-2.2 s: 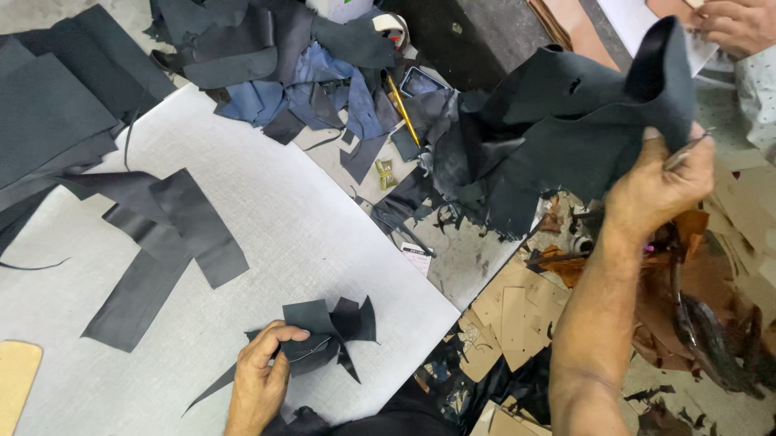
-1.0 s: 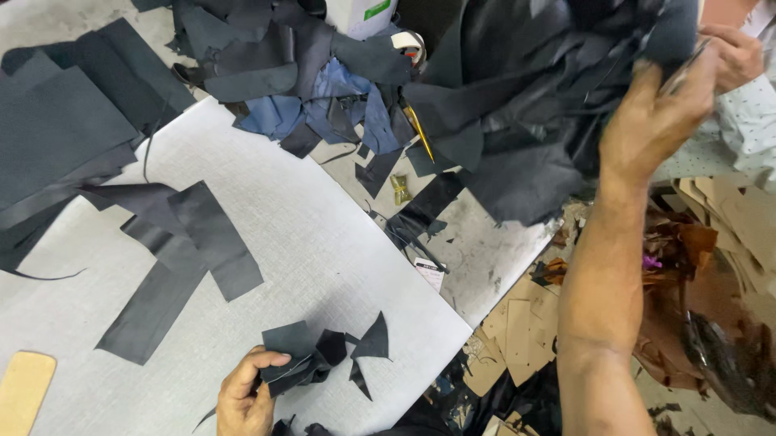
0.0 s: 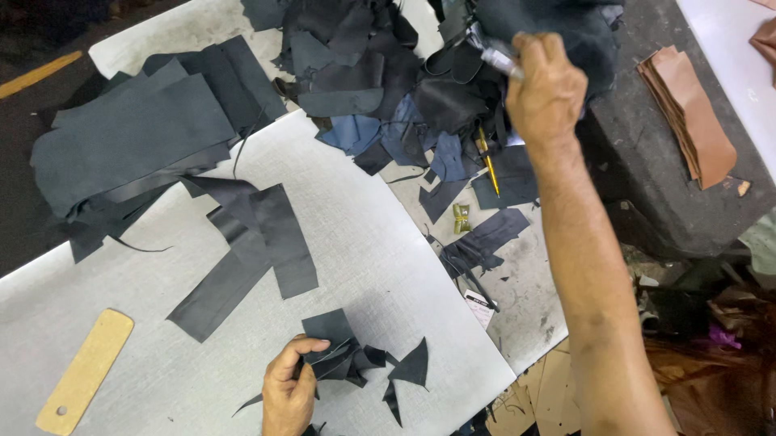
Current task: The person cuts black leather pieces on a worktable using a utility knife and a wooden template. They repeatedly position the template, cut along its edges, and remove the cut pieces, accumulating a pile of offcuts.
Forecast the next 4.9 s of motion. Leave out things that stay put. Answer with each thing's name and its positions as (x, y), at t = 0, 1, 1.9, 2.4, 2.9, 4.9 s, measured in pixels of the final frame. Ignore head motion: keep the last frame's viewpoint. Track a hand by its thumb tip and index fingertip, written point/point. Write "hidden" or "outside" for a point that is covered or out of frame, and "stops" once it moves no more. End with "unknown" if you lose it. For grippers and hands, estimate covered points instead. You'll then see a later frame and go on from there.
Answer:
metal utility knife: (500, 61) (421, 121) (473, 79) (475, 30) outside hidden
bunch of small black leather scraps: (332, 346) (328, 352) (377, 336) (362, 335) (349, 339) (367, 383)
large crumpled bundle of black leather: (521, 48) (525, 44) (538, 55) (476, 29) outside (402, 91)
left hand: (312, 367)/(326, 347) (301, 376)/(317, 352) (366, 344)/(372, 340) (345, 343)/(351, 330) (334, 344)/(337, 323) (351, 388)/(358, 365)
right hand: (513, 70)/(509, 49) (434, 133)/(431, 129) (453, 101)/(528, 39) unknown

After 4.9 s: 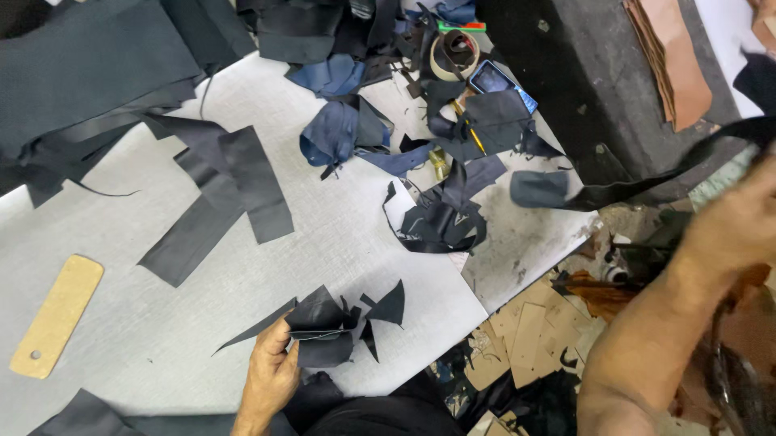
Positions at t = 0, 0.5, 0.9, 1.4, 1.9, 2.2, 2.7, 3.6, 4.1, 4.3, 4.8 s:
metal utility knife: hidden (534, 182) (503, 142) (443, 287) (488, 116) (498, 104) (528, 152) (508, 114) (484, 228) (409, 287) (389, 252)
bunch of small black leather scraps: (323, 329) (281, 338) (349, 306) (406, 305) (364, 322) (351, 300) (359, 309) (365, 328) (348, 345) (341, 380) (289, 404)
folded glossy black leather piece: (643, 182) (526, 187) (546, 189) stops
small jagged black leather scrap: (388, 306) (388, 306) (388, 306) (388, 306) (388, 306) (388, 306) (388, 306) (388, 306) (388, 306) (378, 284) (378, 307)
left hand: (306, 335)/(313, 314) (268, 334)/(259, 306) (340, 323)/(335, 319) (382, 314)/(405, 301) (343, 330)/(354, 309) (345, 315)/(337, 295) (354, 309)/(356, 304) (343, 333)/(354, 319) (328, 355)/(334, 320) (313, 385)/(333, 362) (267, 401)/(267, 383)
right hand: (734, 161)/(730, 158) (532, 185)/(534, 173) (490, 165)/(508, 163) (434, 283)/(437, 261) (506, 132)/(504, 102) (506, 112)/(502, 97) (499, 149)/(508, 147) (508, 120)/(518, 116) (467, 213)/(469, 204) (394, 283)/(392, 274) (362, 268)/(359, 253)

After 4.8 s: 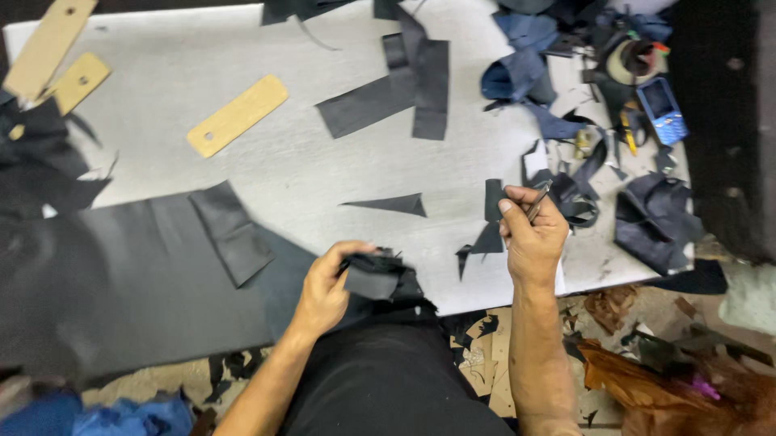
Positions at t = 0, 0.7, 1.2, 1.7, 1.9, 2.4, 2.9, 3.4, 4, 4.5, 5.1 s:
metal utility knife: (537, 202) (393, 250) (581, 221) (648, 224) (669, 227) (541, 202) (544, 91) (526, 144) (508, 198) (497, 191) (490, 183)
bunch of small black leather scraps: (376, 276) (364, 267) (363, 258) (352, 252) (361, 250) (360, 262) (347, 264) (384, 244) (346, 243) (323, 209) (322, 191)
bunch of blue leather scraps: (515, 76) (515, 76) (515, 76) (515, 76) (515, 76) (515, 76) (526, 79) hidden hidden (657, 60) (657, 60)
short black leather strip: hidden (559, 198) (559, 198) (634, 193) (649, 201) (551, 155) (442, 165) stops
left hand: (358, 263)/(371, 247) (352, 261)/(369, 241) (355, 254)/(365, 247) (350, 257)/(357, 239) (351, 257)/(362, 237) (352, 259)/(361, 246) (345, 262)/(348, 245) (377, 244)/(381, 230) (325, 235)/(321, 219) (312, 203)/(301, 186) (294, 173)/(286, 171)
right hand: (502, 205)/(507, 191) (392, 253)/(388, 243) (553, 224)/(596, 217) (626, 212)/(627, 213) (655, 216)/(661, 215) (543, 195)/(546, 176) (513, 108)/(546, 75) (490, 148)/(496, 138) (504, 196)/(508, 189) (500, 189)/(500, 184) (476, 176)/(480, 174)

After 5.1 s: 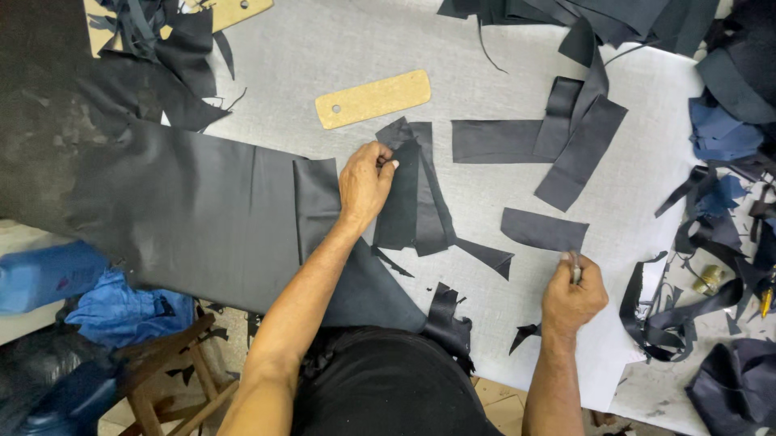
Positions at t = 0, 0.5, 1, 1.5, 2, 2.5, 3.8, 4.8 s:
metal utility knife: (575, 266) (474, 192) (620, 206) (533, 190) (588, 138) (449, 203) (432, 177) (578, 211)
bunch of small black leather scraps: (410, 194) (412, 189) (418, 197) (403, 198) (408, 196) (410, 191) (401, 188) (428, 202)
rectangular black leather strip: (581, 154) (581, 154) (608, 145) (507, 181) hidden hidden hidden hidden
curved tapering black leather strip: (592, 73) (592, 73) (592, 73) (592, 73) (599, 94) (457, 166) hidden hidden
glossy black leather strip: (559, 111) (559, 111) (559, 111) (559, 111) (559, 111) (559, 111) (383, 151) hidden
left hand: (392, 164)/(385, 159) (401, 168)/(395, 140) (398, 166)/(399, 144) (399, 163)/(386, 132) (389, 137)/(392, 124) (427, 181)/(444, 186) (413, 251)/(397, 236) (428, 181)/(408, 162)
right hand: (565, 252)/(568, 252) (484, 199)/(484, 182) (618, 194)/(621, 185) (508, 183)/(511, 169) (605, 150)/(604, 129) (476, 214)/(459, 190) (427, 194)/(421, 145) (568, 210)/(581, 204)

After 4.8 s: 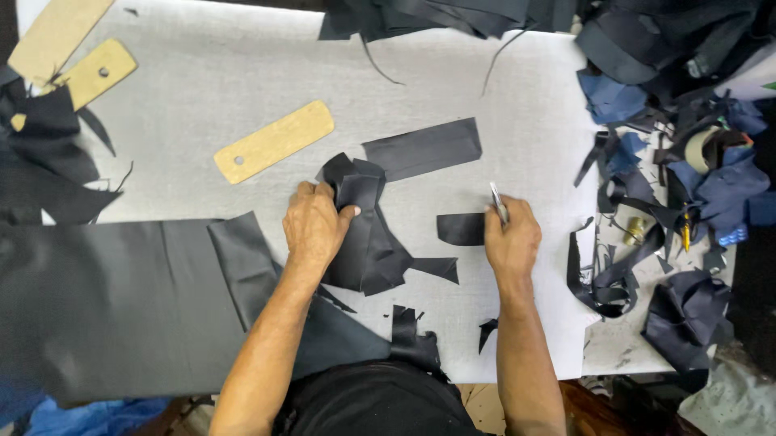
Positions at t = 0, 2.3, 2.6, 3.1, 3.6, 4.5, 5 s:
metal utility knife: (498, 203) (531, 307) (528, 301) (440, 267) (501, 350) (475, 299) (459, 358)
bunch of small black leather scraps: (361, 228) (571, 139) stops
large black leather sheet: (145, 309) (145, 309) (145, 309) (145, 309) (105, 337) (179, 335) (216, 339)
thin triangular black leather scrap: (436, 268) (436, 268) (436, 268) (409, 262) hidden hidden hidden
left hand: (354, 210)/(328, 196) outside outside (333, 378)/(323, 364) (330, 316)/(306, 254) (42, 330)/(5, 331) (24, 346)/(4, 341)
right hand: (489, 205)/(499, 197) (537, 315)/(540, 308) (526, 301)/(531, 293) (441, 273)/(448, 268) (488, 361)/(495, 348) (453, 298)/(467, 297) (437, 361)/(451, 358)

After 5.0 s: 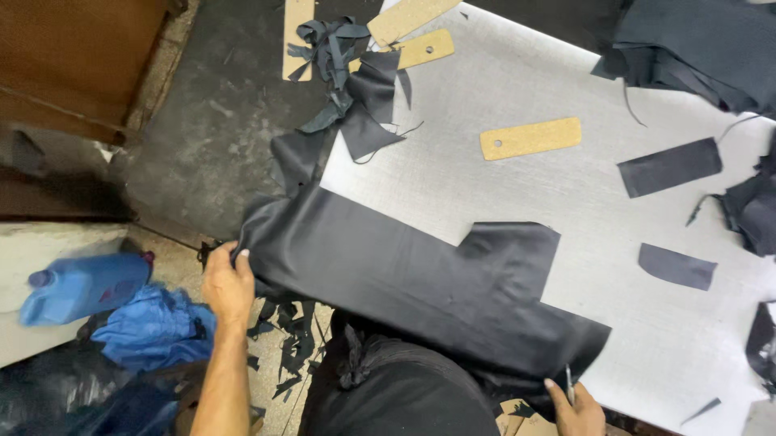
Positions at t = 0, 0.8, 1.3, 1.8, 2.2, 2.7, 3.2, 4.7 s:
metal utility knife: (569, 385) (459, 274) outside (677, 249) (540, 351) (631, 319) (576, 333) (702, 304)
large crumpled bundle of black leather: hidden outside outside outside (713, 191) (604, 248) (349, 138) (373, 147)
large black leather sheet: (418, 285) hidden hidden hidden (295, 219) stops
ragged T-shaped black leather piece: hidden hidden hidden hidden hidden hidden (474, 246) (531, 349)
left hand: (239, 255)/(227, 247) (293, 176)/(281, 166) unknown
right hand: (547, 382)/(556, 386) (480, 280)/(462, 260) outside outside (541, 351)/(526, 335) (619, 305)/(618, 295) (580, 337)/(587, 318) (682, 294)/(696, 303)

